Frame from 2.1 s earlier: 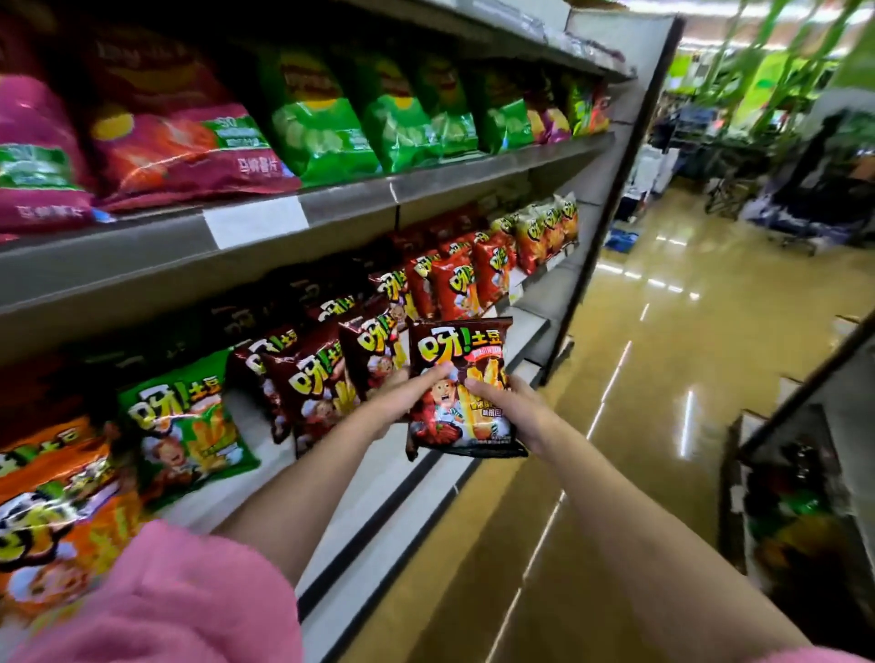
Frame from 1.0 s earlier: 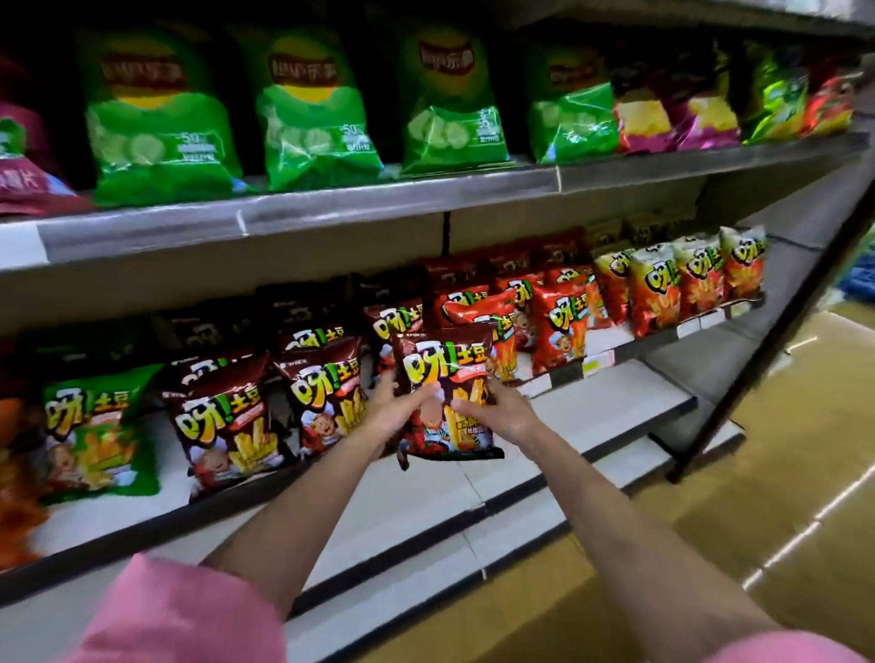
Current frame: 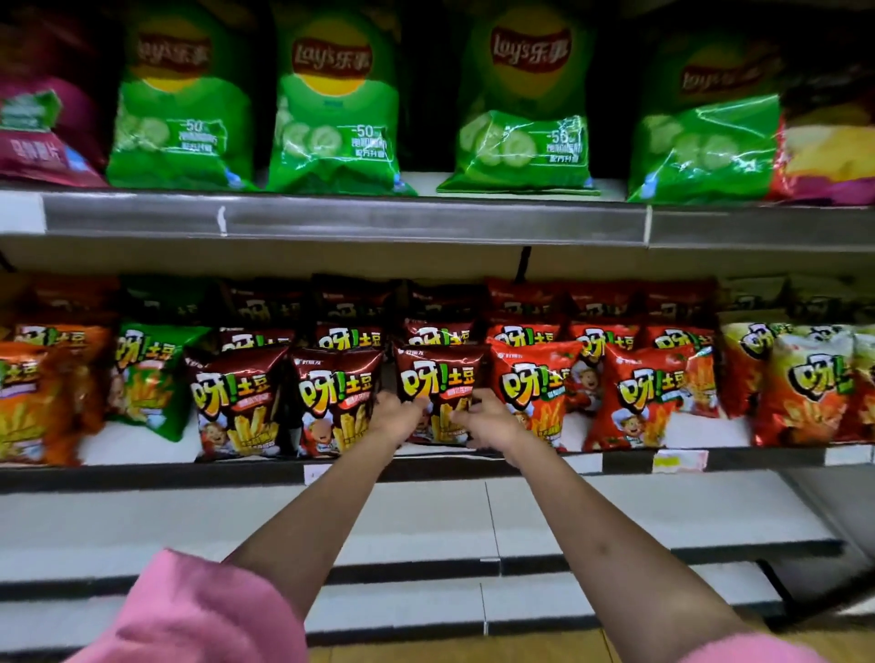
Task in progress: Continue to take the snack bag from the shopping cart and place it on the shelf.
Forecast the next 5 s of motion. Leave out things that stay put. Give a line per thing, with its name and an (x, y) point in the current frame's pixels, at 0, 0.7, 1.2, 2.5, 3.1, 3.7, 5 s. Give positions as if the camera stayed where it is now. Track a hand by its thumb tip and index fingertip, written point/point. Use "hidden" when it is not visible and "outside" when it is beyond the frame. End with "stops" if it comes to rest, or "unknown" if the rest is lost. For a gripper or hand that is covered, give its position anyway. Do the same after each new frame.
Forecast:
left hand: (427, 393)/(391, 395) (200, 494)/(191, 515) outside unknown
right hand: (448, 411)/(468, 394) (259, 476)/(280, 440) outside outside outside outside outside

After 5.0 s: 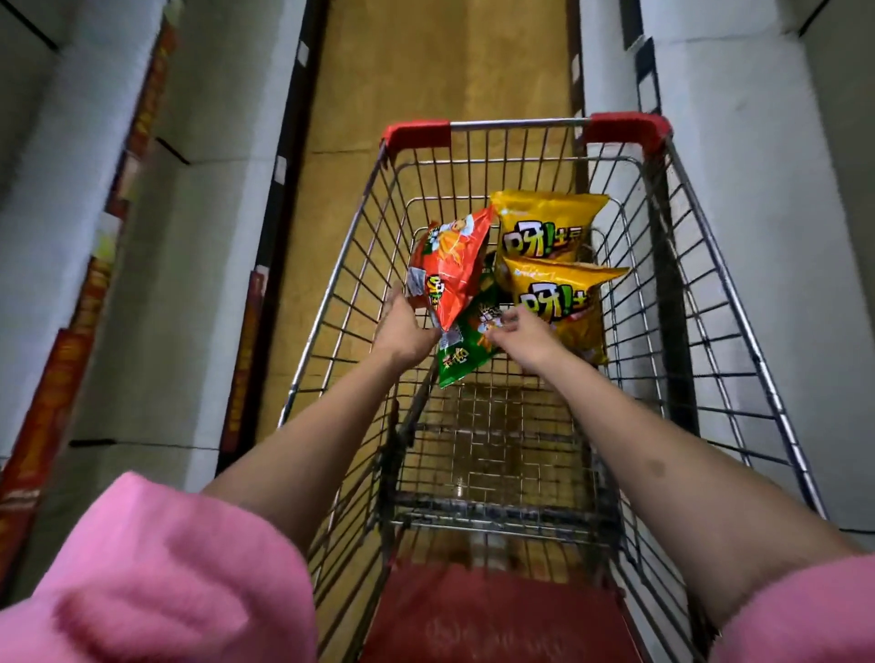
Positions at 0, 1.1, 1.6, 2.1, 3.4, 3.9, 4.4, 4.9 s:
red snack bag: (451, 267) (423, 282) (405, 287) (194, 311) hidden hidden hidden hidden
green snack bag: (472, 339) (445, 352) (442, 394) (620, 594) hidden hidden hidden hidden
left hand: (449, 326)/(402, 280) (415, 320)/(387, 276) (387, 332)/(361, 284) outside unknown
right hand: (483, 332)/(499, 319) (448, 381)/(445, 364) (466, 394)/(477, 370) (710, 503)/(703, 501) unknown

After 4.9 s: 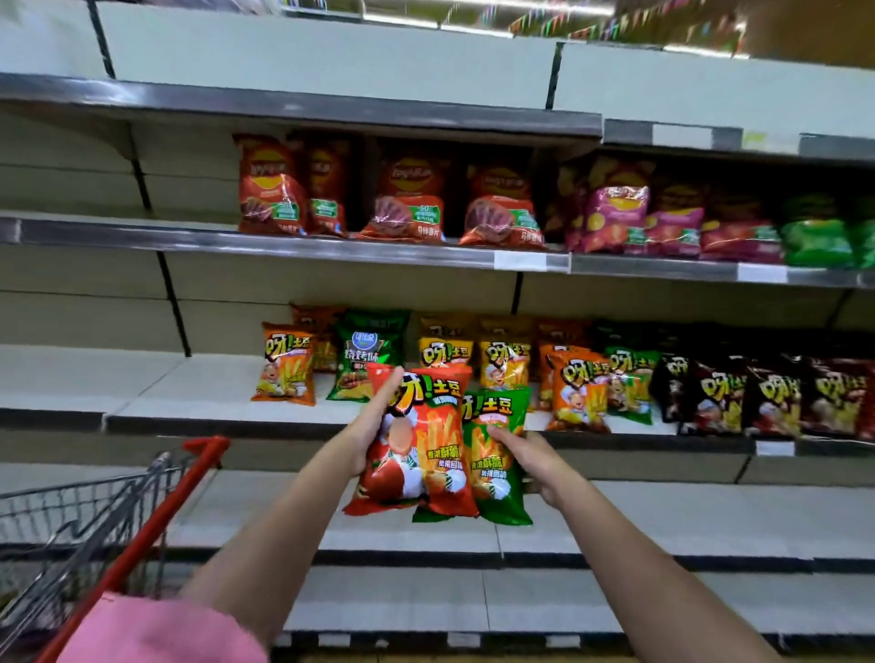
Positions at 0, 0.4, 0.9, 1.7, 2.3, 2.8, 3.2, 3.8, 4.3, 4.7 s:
red snack bag: (417, 440) (470, 416) (556, 363) (587, 369) (596, 367) (637, 359) (693, 369) outside outside outside
green snack bag: (489, 455) (535, 447) (632, 405) (679, 411) (636, 397) (622, 391) stops
left hand: (409, 373)/(428, 410) (484, 372)/(483, 397) (576, 324)/(555, 349) (592, 335)/(578, 355) (598, 346)/(581, 352) (643, 331)/(606, 346) (698, 345)/(679, 355) outside outside outside
right hand: (482, 426)/(490, 435) (535, 416)/(545, 423) (621, 374)/(634, 385) (686, 395)/(700, 411) (649, 391)/(660, 396) (683, 382)/(684, 388) (727, 353)/(714, 375) outside outside outside

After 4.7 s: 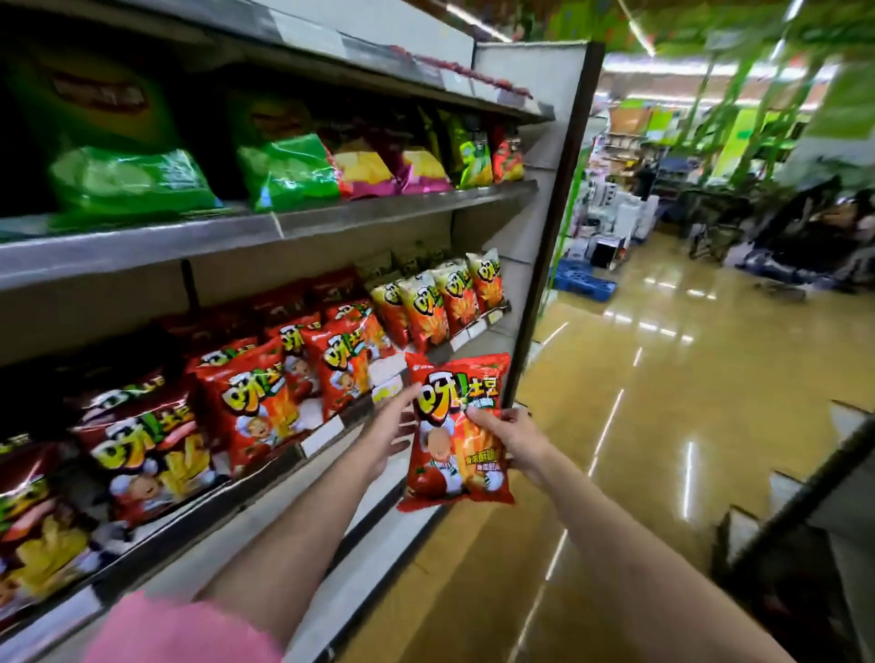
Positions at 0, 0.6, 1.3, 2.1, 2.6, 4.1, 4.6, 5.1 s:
red snack bag: (459, 431) (442, 341) (402, 313) (404, 325) (404, 325) hidden hidden hidden
left hand: (422, 384)/(428, 401) (400, 326)/(403, 339) (390, 309)/(384, 315) (338, 319)/(339, 321) (135, 489)/(166, 471) unknown
right hand: (462, 408)/(481, 418) (440, 326)/(453, 332) (402, 310)/(402, 313) (358, 315)/(359, 311) (190, 420)/(200, 404) unknown

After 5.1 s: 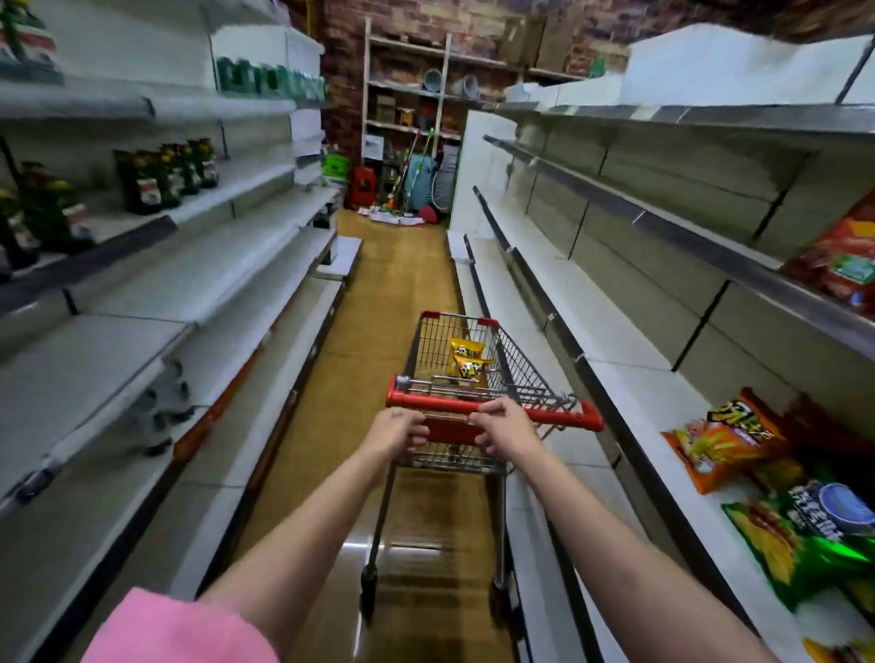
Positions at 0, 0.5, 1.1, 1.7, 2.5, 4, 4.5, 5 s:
yellow snack bag: (469, 370) (469, 370) (469, 370) (469, 370) (469, 370) (438, 370) (445, 368) (462, 314)
yellow snack bag: (465, 350) (465, 350) (465, 350) (465, 350) (465, 350) (466, 351) (462, 356) (481, 314)
left hand: (420, 417)/(426, 418) (431, 319)/(438, 321) (456, 302)/(461, 307) (450, 290)/(457, 292) (455, 338)/(458, 342) (445, 362)/(426, 368) (449, 364)/(438, 368) (462, 305)/(460, 315)
right hand: (473, 416)/(480, 410) (483, 330)/(485, 328) (497, 308)/(498, 308) (488, 293)/(489, 293) (480, 345)/(480, 347) (460, 355)/(465, 341) (463, 356)/(466, 351) (474, 315)/(471, 311)

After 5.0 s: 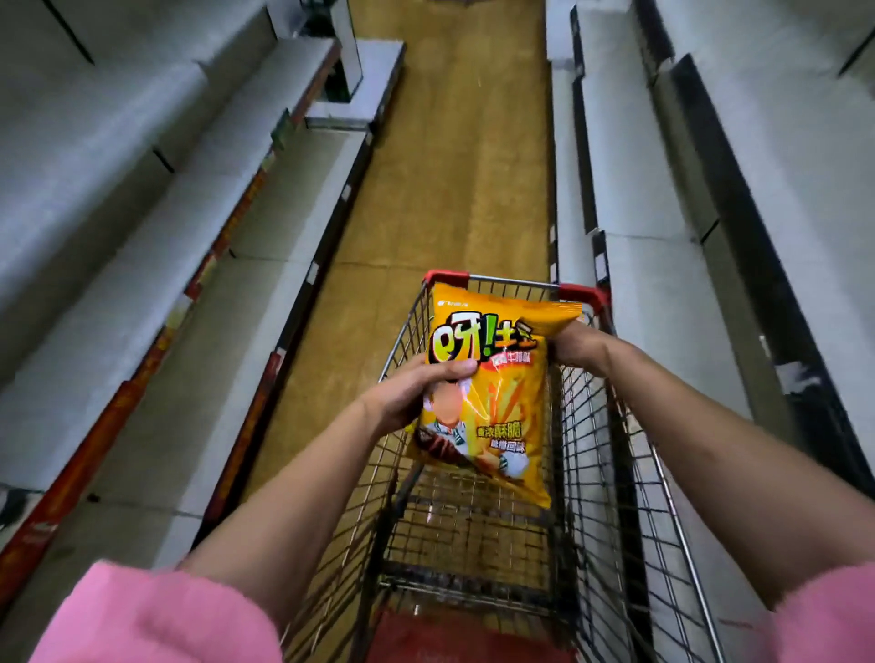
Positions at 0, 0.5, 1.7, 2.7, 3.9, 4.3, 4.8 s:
yellow snack bag: (488, 390) (479, 299) (718, 407) hidden hidden hidden hidden
yellow snack bag: (554, 358) (570, 331) hidden hidden hidden hidden hidden
left hand: (481, 388)/(486, 377) (414, 309)/(468, 299) unknown
right hand: (536, 344)/(526, 346) (518, 312)/(559, 295) unknown

